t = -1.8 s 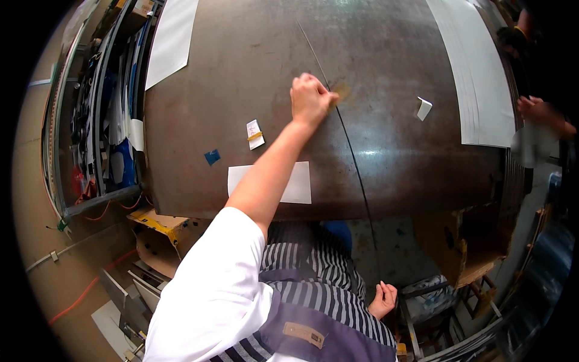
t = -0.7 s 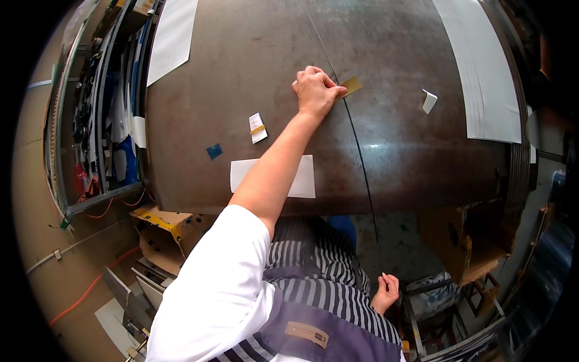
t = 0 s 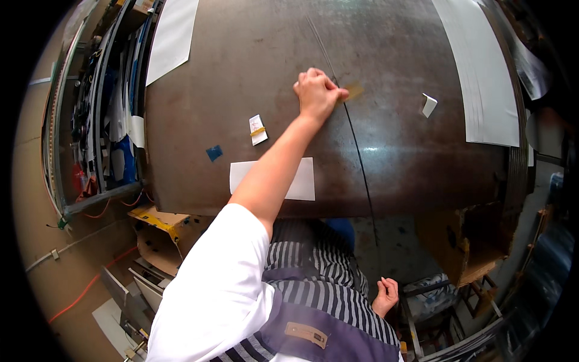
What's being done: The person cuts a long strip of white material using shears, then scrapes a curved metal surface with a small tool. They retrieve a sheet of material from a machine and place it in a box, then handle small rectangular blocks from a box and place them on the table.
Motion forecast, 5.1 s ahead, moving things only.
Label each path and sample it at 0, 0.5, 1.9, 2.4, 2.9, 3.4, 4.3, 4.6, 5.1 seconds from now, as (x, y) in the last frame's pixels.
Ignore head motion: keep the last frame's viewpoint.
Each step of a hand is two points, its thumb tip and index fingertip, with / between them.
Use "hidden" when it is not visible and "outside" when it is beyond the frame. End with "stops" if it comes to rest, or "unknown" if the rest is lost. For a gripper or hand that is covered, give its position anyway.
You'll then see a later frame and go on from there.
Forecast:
small tan sandpaper strip: (350, 92) (350, 92) (361, 146) (366, 147) (346, 103) (331, 115) (364, 93) (367, 94) (374, 121)
left hand: (347, 101)/(334, 101) (348, 104)/(337, 103) (353, 152)/(342, 150) (359, 144)/(347, 143) (339, 107)/(327, 108) (324, 117)/(314, 106) (355, 113)/(346, 109) (354, 106)/(346, 101) (357, 129)/(350, 125)

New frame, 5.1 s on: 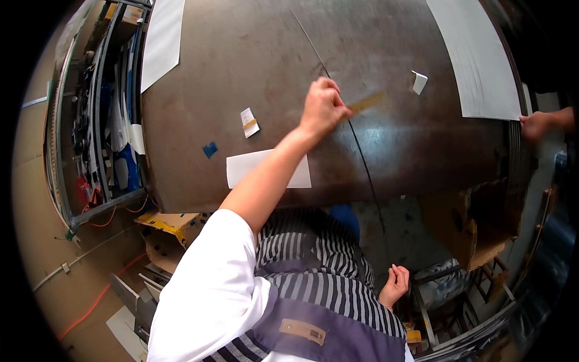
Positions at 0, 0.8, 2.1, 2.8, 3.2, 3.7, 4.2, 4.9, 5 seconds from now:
small tan sandpaper strip: (365, 104) (347, 80) (332, 71) (341, 60) (360, 90) (337, 61) (363, 101) (330, 69) (332, 77)
left hand: (348, 113)/(341, 110) (335, 95)/(327, 96) (322, 85)/(314, 88) (328, 73)/(320, 75) (346, 102)/(336, 99) (329, 76)/(320, 77) (351, 111)/(342, 110) (319, 84)/(311, 85) (320, 95)/(311, 96)

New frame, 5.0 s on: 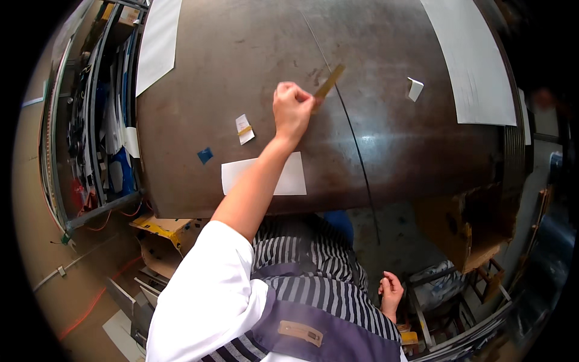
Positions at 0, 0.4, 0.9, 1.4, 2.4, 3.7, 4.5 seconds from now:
long thin dark strip: (361, 163) (364, 165) (365, 167) (370, 174) (371, 164) (373, 171) (368, 166)
small tan sandpaper strip: (328, 83) (369, 125) (357, 82) (382, 191) (379, 126) (387, 183) (362, 88)
left hand: (316, 101)/(308, 102) (353, 131)/(344, 128) (341, 97)/(333, 94) (363, 190)/(357, 183) (362, 134)/(354, 131) (365, 173)/(358, 167) (348, 97)/(339, 96)

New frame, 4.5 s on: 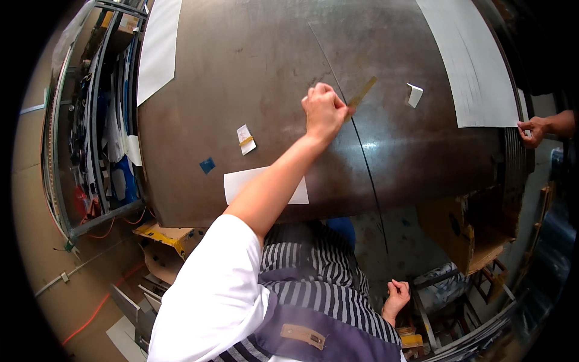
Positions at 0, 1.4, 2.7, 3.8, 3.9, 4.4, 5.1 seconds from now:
long thin dark strip: (369, 172) (370, 175) (375, 173) (370, 170) (372, 184) (384, 286) (361, 282)
small tan sandpaper strip: (360, 95) (332, 68) (384, 141) (274, 118) (280, 117) stops
left hand: (347, 104)/(338, 104) (329, 90)/(318, 92) (367, 149)/(359, 147) (276, 135)/(261, 130) (296, 159)/(283, 149) (366, 320)/(414, 260) (344, 289)/(359, 282)
right hand: (388, 284)/(391, 282) (389, 285)/(391, 283) (392, 284)/(392, 281) (386, 280)/(384, 278) (383, 277)/(383, 276) (381, 312)/(383, 308) outside/(367, 361)

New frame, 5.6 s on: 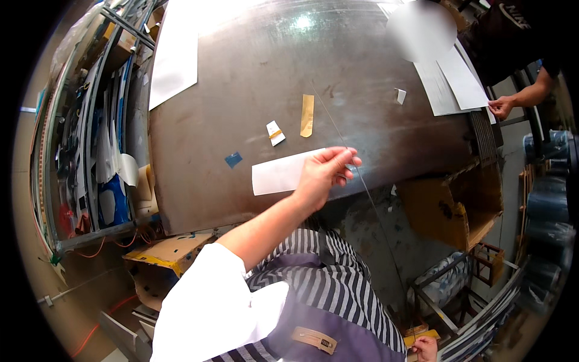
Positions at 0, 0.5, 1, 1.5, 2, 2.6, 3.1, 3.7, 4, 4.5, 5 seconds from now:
long thin dark strip: (375, 210) (366, 179) (359, 185) (359, 186) (357, 186) (355, 189) (396, 269) outside outside outside outside
small tan sandpaper strip: (307, 115) (307, 115) (307, 117) (349, 124) (347, 123) (329, 97) (310, 123) hidden hidden hidden hidden
left hand: (348, 152)/(354, 153) (327, 108)/(330, 110) (307, 114)/(296, 114) (344, 126)/(337, 125) (342, 120)/(335, 120) (332, 102)/(324, 102) (309, 124)/(302, 107) (424, 317)/(426, 312) (399, 354)/(397, 353) outside outside
right hand: (415, 343)/(414, 342) (426, 334)/(426, 333) (389, 293)/(392, 289) (390, 289)/(392, 287) (387, 291)/(390, 288) (389, 290)/(393, 289) (388, 271)/(390, 269) outside outside outside outside

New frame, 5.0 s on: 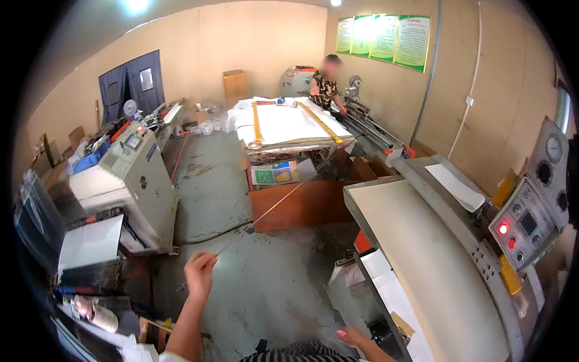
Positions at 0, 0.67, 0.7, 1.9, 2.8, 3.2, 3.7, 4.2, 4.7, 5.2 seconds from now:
long thin dark strip: (276, 205) (310, 125) (310, 123) hidden hidden hidden hidden hidden hidden hidden
large cream rubber mat: (421, 262) (421, 262) (421, 262) (417, 301) (368, 263) (377, 260) (397, 292) (388, 313) (383, 288) (379, 262)
left hand: (215, 260)/(215, 255) (287, 137)/(288, 138) (289, 134)/(291, 136) (376, 224)/(375, 232) (347, 126)/(354, 131) (363, 174)/(377, 176) (367, 350)/(368, 346) (348, 337)/(365, 335) (349, 229)/(348, 249) (345, 233)/(350, 238)
right hand: (336, 337)/(339, 334) (326, 286)/(327, 290) (326, 287)/(327, 291) (421, 350)/(413, 351) (330, 267)/(330, 264) (338, 353)/(327, 347) outside outside (331, 285)/(352, 275) (358, 296)/(357, 310)

